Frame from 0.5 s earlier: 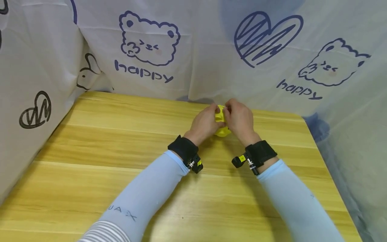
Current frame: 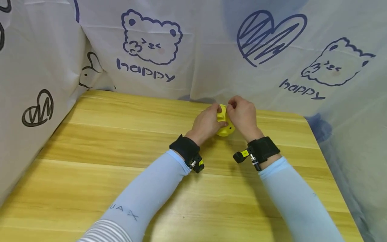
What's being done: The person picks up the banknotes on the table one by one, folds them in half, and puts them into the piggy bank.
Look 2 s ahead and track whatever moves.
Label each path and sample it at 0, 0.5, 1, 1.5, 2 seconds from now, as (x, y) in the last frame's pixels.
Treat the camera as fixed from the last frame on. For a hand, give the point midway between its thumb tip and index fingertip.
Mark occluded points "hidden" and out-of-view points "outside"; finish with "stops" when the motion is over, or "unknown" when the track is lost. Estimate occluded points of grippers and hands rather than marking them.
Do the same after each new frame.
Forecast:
right hand: (226, 105) (224, 108) (224, 113) stops

